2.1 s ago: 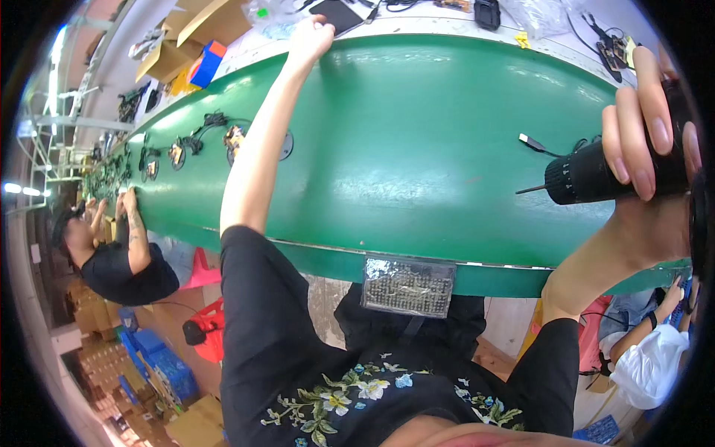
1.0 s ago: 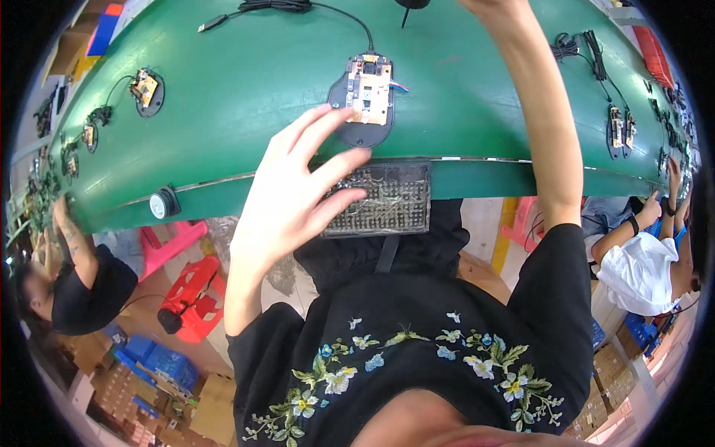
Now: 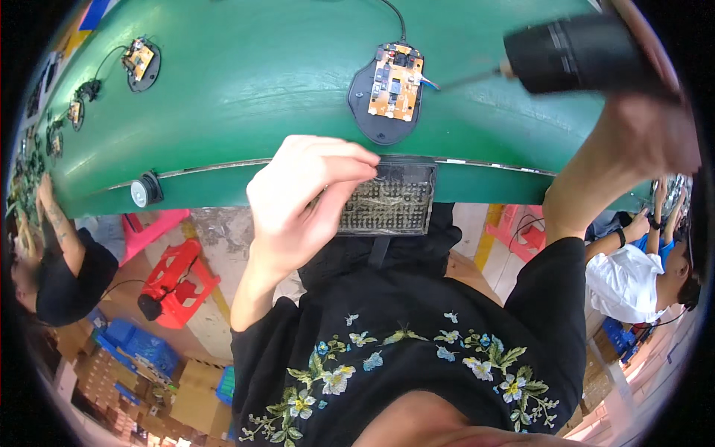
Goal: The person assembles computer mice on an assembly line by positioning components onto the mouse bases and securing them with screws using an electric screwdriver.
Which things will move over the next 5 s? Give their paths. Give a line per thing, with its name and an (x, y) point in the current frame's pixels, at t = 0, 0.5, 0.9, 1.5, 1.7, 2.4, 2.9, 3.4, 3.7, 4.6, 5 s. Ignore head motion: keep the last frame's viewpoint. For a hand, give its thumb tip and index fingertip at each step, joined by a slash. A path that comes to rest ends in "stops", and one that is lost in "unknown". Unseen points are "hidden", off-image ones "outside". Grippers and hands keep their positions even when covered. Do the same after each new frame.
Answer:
black electric screwdriver: (598, 56) (567, 127) (554, 133) (561, 159) (603, 121) (576, 33) (565, 31) (595, 53) (601, 178) (603, 141) (617, 80)
left hand: (361, 173)/(367, 166) (387, 152)/(392, 125) (388, 152)/(396, 125) (394, 186)/(399, 134) (362, 190)/(351, 135) (353, 182)/(351, 170) (369, 166)/(377, 145) (408, 181)/(396, 156) (435, 178)/(426, 156) (388, 180)/(384, 131) (373, 183)/(365, 166)

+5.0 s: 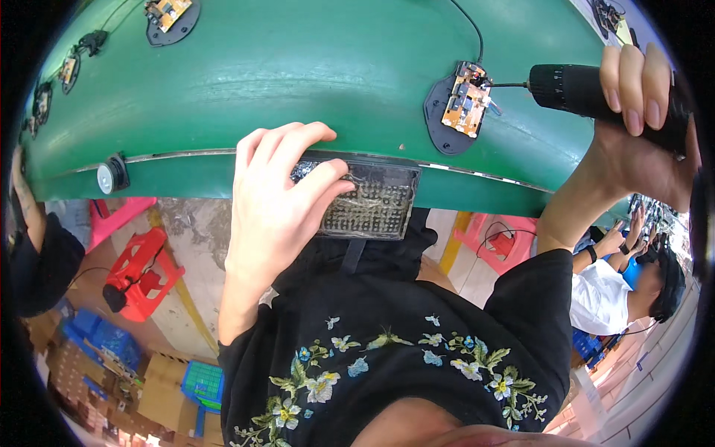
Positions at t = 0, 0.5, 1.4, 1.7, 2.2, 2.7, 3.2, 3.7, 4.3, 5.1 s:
black electric screwdriver: (609, 98) (605, 88) (655, 125) (618, 53) outside (599, 8) outside (623, 30) outside outside
wired mouse base with circuit board: (171, 16) (171, 16) (171, 16) (171, 16) (171, 16) (171, 16) (171, 16) (300, 14) (331, 40) (350, 54)
small silver screw: hidden hidden hidden hidden hidden (388, 70) (397, 42) outside outside hidden
left hand: (341, 188)/(334, 170) (346, 203)/(338, 186) (393, 46)/(395, 35) (387, 73)/(387, 56) (393, 90)/(384, 63) (393, 91)/(378, 64) (383, 70)/(383, 0) (304, 40)/outside (306, 106)/(334, 42) (317, 189)/(329, 181)

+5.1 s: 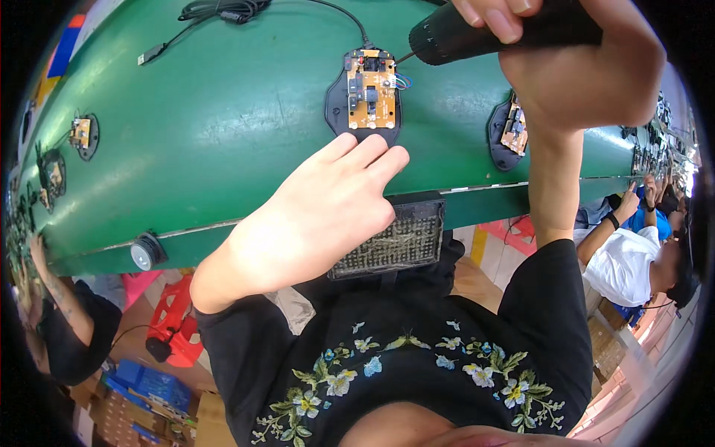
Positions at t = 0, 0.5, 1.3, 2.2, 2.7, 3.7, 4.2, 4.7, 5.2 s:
black electric screwdriver: (508, 22) (480, 27) (587, 112) (589, 101) (586, 83) (592, 135) (579, 136) (631, 125) (662, 123)
wired mouse base with circuit board: (365, 98) (372, 105) (386, 104) (396, 101) (399, 102) (433, 98) stops
left hand: (359, 230)/(368, 220) (345, 238)/(347, 229) (392, 149)/(392, 128) (383, 123)/(390, 99) (392, 134)/(398, 99) (398, 147)/(392, 132) (395, 153)/(383, 136) (376, 265)/(374, 247) (364, 242)/(347, 244)

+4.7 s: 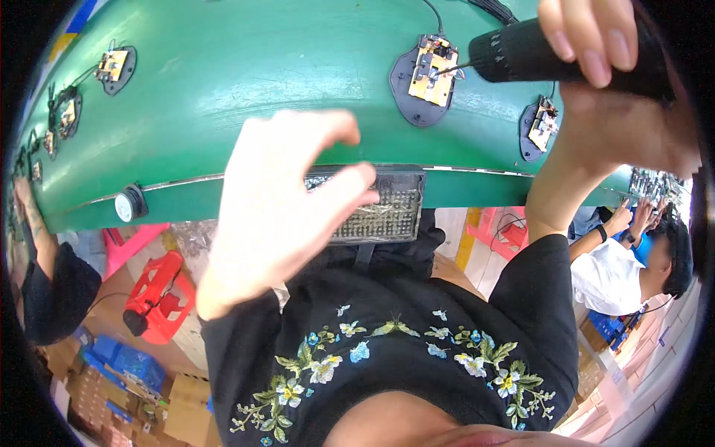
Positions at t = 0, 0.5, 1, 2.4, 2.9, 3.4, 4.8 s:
black electric screwdriver: (564, 51) (601, 55) (564, 41) (612, 187) (616, 194) (645, 183) (676, 175)
small silver screw: hidden hidden hidden hidden hidden (516, 210) (506, 226)
left hand: (357, 205)/(356, 175) (348, 193)/(332, 188) (343, 193)/(334, 188) (408, 170)/(415, 158) (402, 180)/(423, 155) (375, 180)/(377, 141) (419, 162)/(420, 105)

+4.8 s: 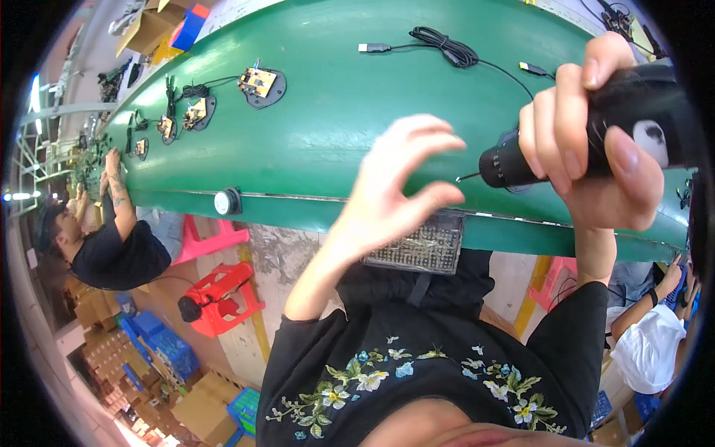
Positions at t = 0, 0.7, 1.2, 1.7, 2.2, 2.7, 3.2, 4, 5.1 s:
black electric screwdriver: (575, 140) (562, 77) (504, 82) (455, 79) (446, 84) (493, 90) (492, 163) (519, 189) (491, 75)
wired mouse base with circuit board: (261, 86) (393, 148) (442, 155) stops
small silver screw: (458, 179) (468, 136) (420, 136) hidden hidden hidden hidden hidden hidden
left hand: (460, 189)/(458, 149) (400, 162)/(390, 104) (397, 251)/(391, 237) (404, 242)/(393, 230) (410, 242)/(399, 230) (405, 212)/(398, 195) (431, 195)/(430, 180) (440, 206)/(434, 193) (420, 193)/(424, 179)

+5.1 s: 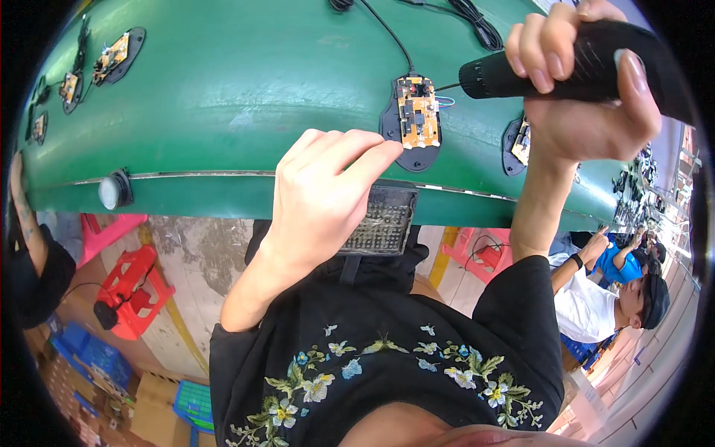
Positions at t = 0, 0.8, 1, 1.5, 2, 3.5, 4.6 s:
black electric screwdriver: (564, 69) (543, 166) (551, 172) (541, 171) (548, 177) (618, 143) (564, 146)
left hand: (378, 163)/(394, 148) (383, 153)/(392, 134) (394, 161)/(408, 143) (392, 163)/(407, 144) (395, 185)/(405, 152) (349, 212)/(345, 206) (365, 214)/(370, 196)
right hand: (658, 80)/(597, 8) (654, 318)/(691, 189) (639, 327)/(688, 202) (634, 326)/(678, 191) (643, 309)/(672, 167) (682, 199)/(669, 110) (671, 225)/(624, 60)

